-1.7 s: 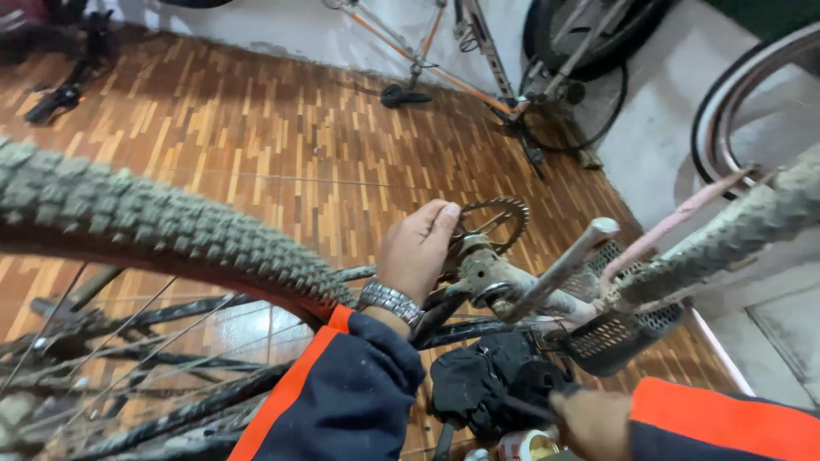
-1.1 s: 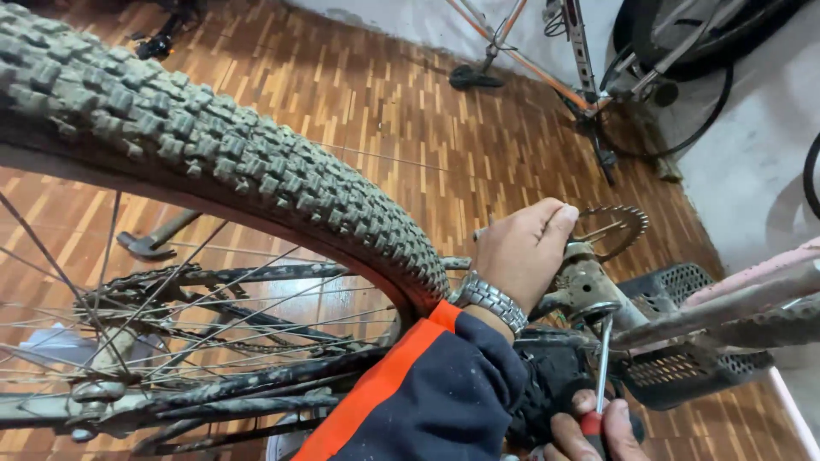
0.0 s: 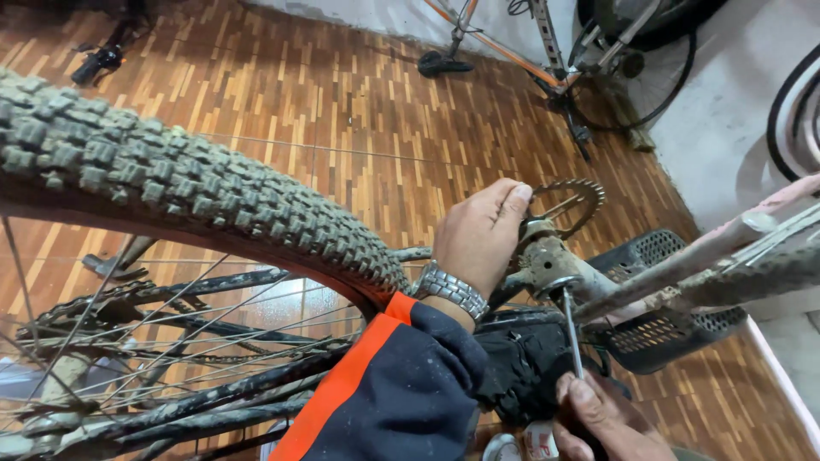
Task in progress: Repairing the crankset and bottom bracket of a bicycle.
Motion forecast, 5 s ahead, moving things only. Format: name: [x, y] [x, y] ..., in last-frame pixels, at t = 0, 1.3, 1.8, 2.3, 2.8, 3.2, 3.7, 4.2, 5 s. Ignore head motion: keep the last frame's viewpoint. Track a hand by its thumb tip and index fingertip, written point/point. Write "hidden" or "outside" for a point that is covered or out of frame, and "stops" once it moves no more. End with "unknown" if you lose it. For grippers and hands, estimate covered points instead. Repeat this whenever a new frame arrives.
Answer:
screwdriver with red and black handle: [580, 379] [563, 366] [574, 389] [604, 381] [585, 426] [574, 369] [583, 365] [578, 373] [575, 354]
right hand: [580, 383]/[560, 401] [594, 346]/[556, 349] [596, 364]/[565, 381] [593, 390]/[573, 387] [576, 420]/[565, 426] [608, 352]/[571, 360] [615, 342]/[579, 353] [608, 350]/[574, 363] [607, 330]/[572, 337]

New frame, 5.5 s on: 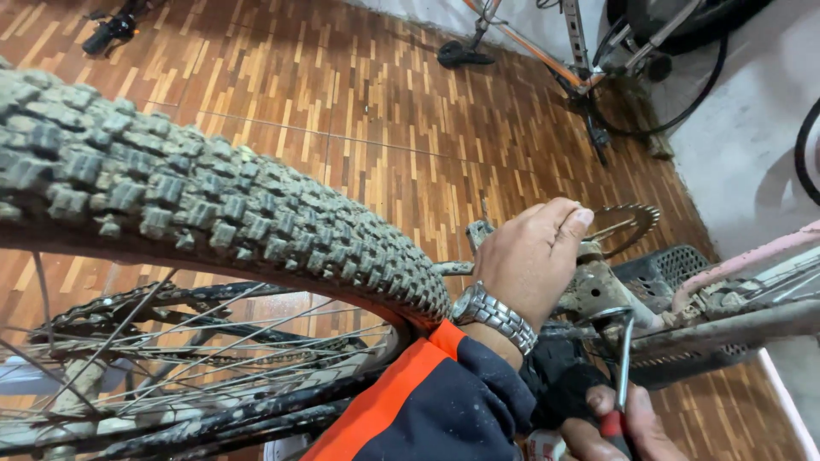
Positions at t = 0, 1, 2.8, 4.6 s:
screwdriver with red and black handle: [615, 420] [634, 455] [598, 424] [623, 434]
left hand: [578, 214]/[576, 227] [582, 213]/[579, 225] [574, 221]/[570, 221] [566, 217]/[569, 243]
right hand: [634, 381]/[610, 410] [653, 422]/[613, 445] [601, 445]/[591, 452] [633, 411]/[613, 436]

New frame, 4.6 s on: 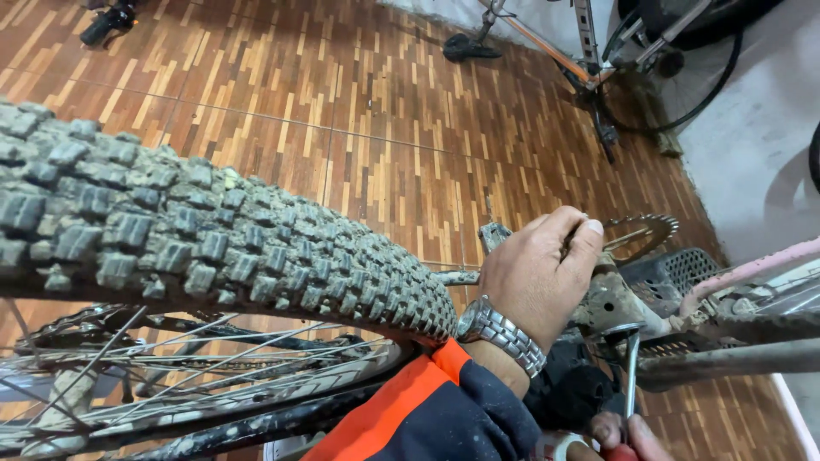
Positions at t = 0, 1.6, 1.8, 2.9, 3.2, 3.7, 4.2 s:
screwdriver with red and black handle: [627, 435] [655, 416] [658, 418] [511, 417] [521, 423] [583, 451] [811, 391]
bicycle crankset with chainring and white pedal: [611, 248] [611, 248] [611, 248] [611, 248] [503, 216] [502, 221] [520, 227]
left hand: [584, 223]/[585, 249] [584, 228]/[581, 246] [584, 227]/[579, 252] outside [426, 415]/[404, 348] [507, 395]/[507, 380] [538, 394]/[535, 388]
right hand: [637, 412]/[617, 437] [667, 430]/[640, 429] [669, 422]/[642, 442] [508, 426]/[499, 428] [508, 437]/[516, 410] outside/[570, 422] outside/[806, 389]

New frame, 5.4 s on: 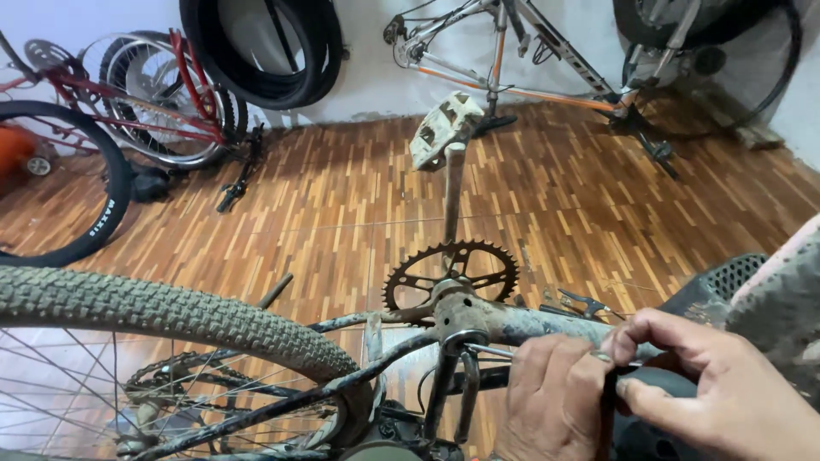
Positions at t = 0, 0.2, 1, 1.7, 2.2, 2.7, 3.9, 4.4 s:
left hand: [614, 379]/[610, 357] [603, 375]/[609, 337] [601, 374]/[620, 339] [598, 373]/[624, 335] [592, 370]/[618, 336] [579, 360]/[605, 325] [596, 374]/[622, 346] [593, 377]/[616, 343]
right hand: [636, 391]/[625, 367] [631, 393]/[624, 350] [629, 390]/[632, 348] [644, 368]/[640, 319] [697, 320]/[679, 283] [801, 342]/outside [650, 350]/[687, 254] [702, 345]/[692, 252]

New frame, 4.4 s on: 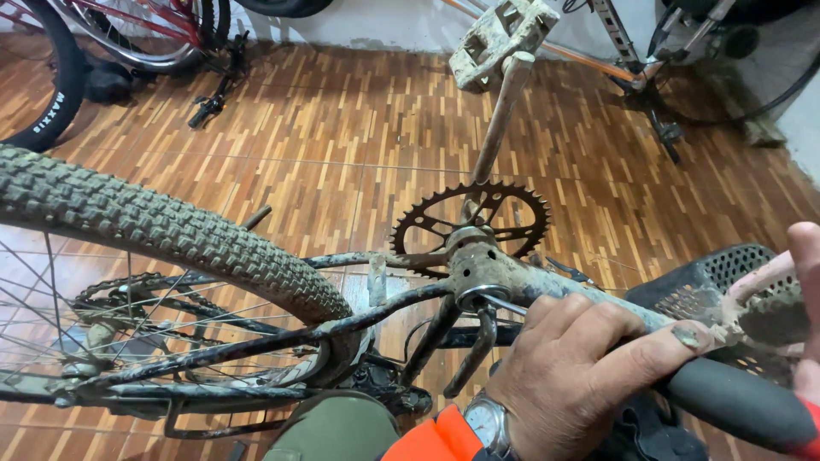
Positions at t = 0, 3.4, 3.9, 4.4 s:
bicycle crankset with chainring and white pedal: [470, 230] hidden hidden [420, 224]
right hand: [798, 346]/[792, 237] outside outside outside/[683, 445]

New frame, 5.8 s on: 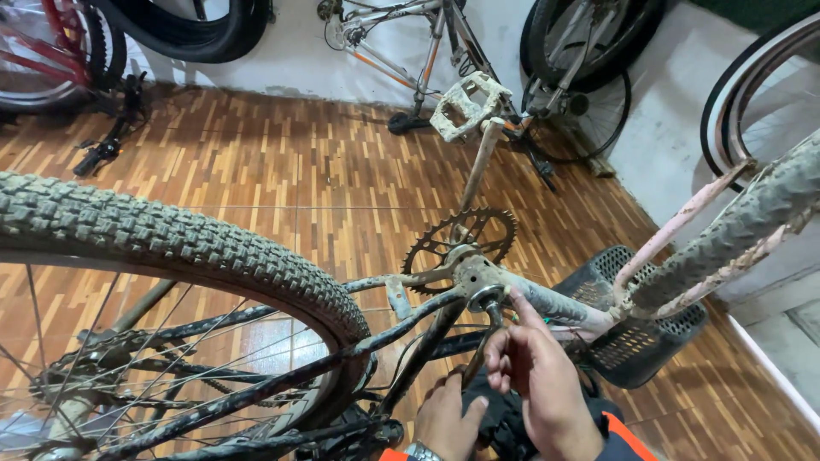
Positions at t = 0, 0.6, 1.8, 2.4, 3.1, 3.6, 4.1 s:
left hand: [480, 403]/[460, 376] [482, 408]/[459, 377] [483, 417]/[472, 380] stops
right hand: [516, 334]/[507, 289] [527, 327]/[504, 294] [447, 381]/[466, 316] [516, 332]/[510, 292] [531, 301]/[515, 273] [497, 290]/[503, 283] [499, 297]/[506, 295]

